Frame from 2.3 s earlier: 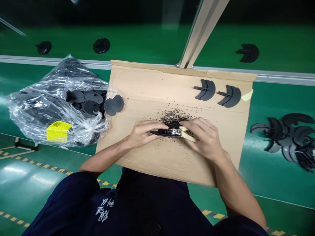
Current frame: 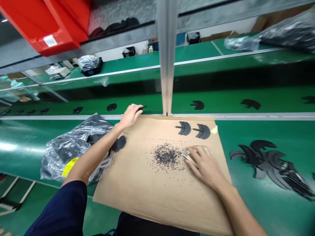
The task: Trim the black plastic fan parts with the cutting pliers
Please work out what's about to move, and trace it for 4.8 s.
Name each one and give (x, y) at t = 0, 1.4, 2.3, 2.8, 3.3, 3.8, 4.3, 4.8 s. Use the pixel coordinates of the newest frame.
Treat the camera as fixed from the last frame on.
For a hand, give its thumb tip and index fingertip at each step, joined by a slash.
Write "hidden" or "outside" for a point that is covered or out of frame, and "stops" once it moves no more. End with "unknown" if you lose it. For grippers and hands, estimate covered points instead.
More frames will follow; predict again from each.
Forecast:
round black plastic fan assembly: (141, 108) (126, 107) stops
black crescent fan part: (198, 105) (197, 144) (162, 152) (160, 160) (160, 159) (160, 162) (156, 167) (157, 167)
flat black plastic disc: (121, 142) (121, 142) (132, 142) (151, 155) (151, 155) (151, 158) (148, 163) (150, 163)
left hand: (140, 110)/(141, 107) (195, 142)/(200, 143) (131, 139)/(131, 134) (152, 154)/(151, 149) (152, 156)/(150, 150) (154, 159)/(153, 150) (152, 166)/(155, 155) (153, 165)/(157, 158)
right hand: (186, 157)/(185, 151) (195, 156)/(208, 141) (153, 155)/(156, 149) (153, 160)/(155, 154) (154, 159)/(157, 157) (155, 159)/(158, 160) (155, 163)/(154, 166) (156, 165)/(153, 164)

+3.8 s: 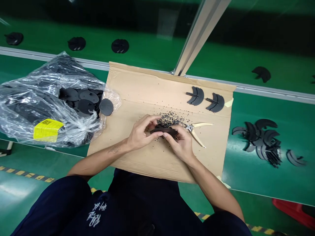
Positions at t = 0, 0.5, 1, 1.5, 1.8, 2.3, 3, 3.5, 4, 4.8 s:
black crescent fan part: (166, 132) (161, 137) (162, 136) (161, 139) (161, 139) (163, 139) (158, 156) (152, 159) (157, 150) (150, 129)
flat black plastic disc: (161, 131) (158, 137) (160, 136) (159, 139) (158, 139) (160, 139) (154, 155) (149, 158) (154, 149) (149, 129)
left hand: (163, 131)/(162, 120) (162, 140)/(168, 129) (162, 138)/(167, 131) (163, 140)/(167, 134) (163, 141)/(165, 135) (163, 141)/(167, 135) (162, 149)/(160, 149) (156, 150)/(150, 149) (157, 141)/(156, 143) (161, 131)/(163, 124)
right hand: (164, 131)/(166, 131) (163, 135)/(162, 138) (164, 137)/(160, 136) (164, 138)/(161, 139) (163, 140)/(161, 140) (163, 140)/(160, 140) (162, 151)/(160, 147) (157, 156)/(155, 154) (158, 148)/(157, 147) (190, 133)/(188, 119)

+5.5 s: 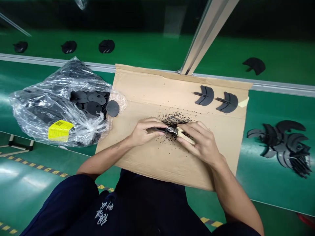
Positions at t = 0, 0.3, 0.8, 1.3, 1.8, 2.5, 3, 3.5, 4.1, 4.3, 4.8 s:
cream-handled cutting pliers: (182, 134) (181, 135) (183, 131) (178, 144) (185, 135) (183, 137) (182, 139) (197, 129) (206, 133) (207, 134) (206, 136)
black crescent fan part: (157, 130) (158, 131) (160, 128) (165, 134) (167, 136) (166, 139) (166, 140) (168, 122) (141, 59) (131, 57) (131, 57)
flat black plastic disc: (156, 130) (156, 131) (158, 128) (164, 134) (166, 137) (165, 140) (164, 140) (167, 122) (141, 59) (131, 57) (131, 57)
left hand: (166, 134)/(168, 127) (166, 137)/(168, 129) (166, 131)/(170, 123) (167, 137)/(168, 131) (164, 134)/(171, 131) (166, 139)/(173, 134) (166, 140)/(174, 136) (163, 121)/(170, 119) (149, 65)/(149, 64) (195, 95)/(186, 97) (248, 65)/(253, 64)
right hand: (177, 137)/(176, 125) (177, 137)/(176, 127) (178, 133)/(179, 121) (174, 140)/(171, 136) (184, 132)/(179, 123) (181, 134)/(176, 126) (181, 135)/(176, 134) (193, 133)/(193, 123) (203, 137)/(204, 127) (204, 135)/(206, 129) (216, 132)/(211, 128)

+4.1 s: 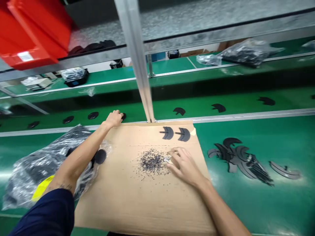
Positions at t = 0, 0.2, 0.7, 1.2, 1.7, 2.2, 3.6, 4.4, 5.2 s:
black crescent fan part: (122, 117) (116, 116) stops
flat black plastic disc: (122, 117) (116, 116) stops
black crescent fan part: (180, 111) (180, 111) (181, 112) (163, 160) (158, 149) (146, 161) (145, 162) (145, 164) (143, 167)
flat black plastic disc: (100, 157) (100, 157) (100, 157) (100, 157) (102, 150) (137, 160) (138, 162) (140, 165) (137, 167)
left hand: (125, 120)/(126, 119) (154, 133)/(151, 135) (178, 113)/(181, 112) (151, 161)/(157, 158) (101, 151)/(104, 148) (135, 155)/(139, 149) (136, 160)/(138, 150) (139, 163)/(139, 151) (139, 168)/(139, 158)
right hand: (168, 162)/(167, 154) (169, 161)/(169, 156) (175, 156)/(172, 153) (167, 164)/(161, 157) (145, 149)/(148, 144) (137, 161)/(142, 161) (137, 162)/(144, 163) (137, 163)/(145, 165) (140, 167)/(139, 166)

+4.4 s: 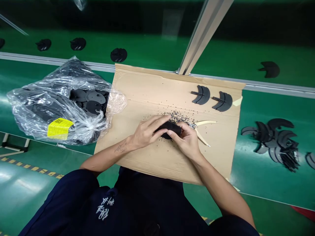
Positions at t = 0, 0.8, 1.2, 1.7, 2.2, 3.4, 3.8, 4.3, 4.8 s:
cream-handled cutting pliers: (200, 128) (200, 128) (200, 128) (200, 128) (200, 128) (200, 128) (200, 128) (197, 129) (188, 122)
black crescent fan part: (171, 130) (167, 132) (165, 137) (165, 136) (165, 136) (165, 142) (164, 140) (160, 124) (154, 122)
flat black plastic disc: (165, 130) (162, 132) (161, 136) (162, 135) (162, 136) (160, 144) (161, 141) (158, 124) (152, 122)
left hand: (167, 129)/(172, 116) (168, 135)/(170, 124) (167, 139)/(171, 129) (168, 140)/(171, 129) (167, 138)/(170, 132) (165, 140)/(169, 138) (167, 138)/(168, 137) (163, 122)/(164, 117) (163, 126)/(166, 119)
right hand: (167, 130)/(172, 131) (168, 134)/(166, 133) (170, 137)/(164, 134) (168, 138)/(163, 135) (167, 137)/(163, 135) (166, 144)/(163, 136) (167, 138)/(166, 138) (188, 136)/(193, 120) (186, 125)/(181, 113)

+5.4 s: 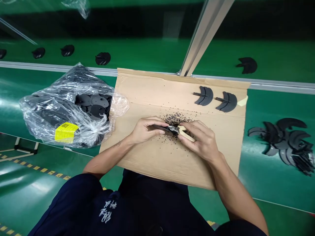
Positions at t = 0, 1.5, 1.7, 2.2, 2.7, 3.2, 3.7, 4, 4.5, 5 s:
cream-handled cutting pliers: (183, 132) (189, 139) (184, 132) (183, 135) (183, 136) (186, 130) (200, 125) (205, 125) (208, 127) (212, 127)
black crescent fan part: (159, 128) (170, 135) (168, 132) (169, 136) (168, 136) (167, 129) (158, 70) (150, 63) (144, 64) (144, 64)
flat black plastic disc: (157, 128) (168, 135) (166, 132) (167, 136) (166, 136) (165, 129) (157, 70) (150, 63) (144, 64) (144, 64)
black crescent fan part: (248, 65) (248, 65) (248, 65) (248, 65) (248, 65) (248, 65) (248, 65) (248, 65) outside outside
left hand: (166, 133)/(169, 125) (165, 132)/(172, 130) (166, 134)/(171, 128) (167, 136)/(173, 130) (167, 137)/(173, 131) (168, 132)/(170, 126) (154, 72)/(157, 68) (147, 64)/(153, 57) (231, 79)/(231, 74) (226, 74)/(226, 78)
right hand: (178, 134)/(178, 123) (182, 136)/(179, 129) (186, 129)/(182, 124) (183, 130)/(179, 125) (182, 131)/(178, 130) (179, 129)/(182, 121) (197, 125)/(195, 120) (202, 124)/(200, 120) (203, 127)/(203, 124) (216, 120)/(221, 109)

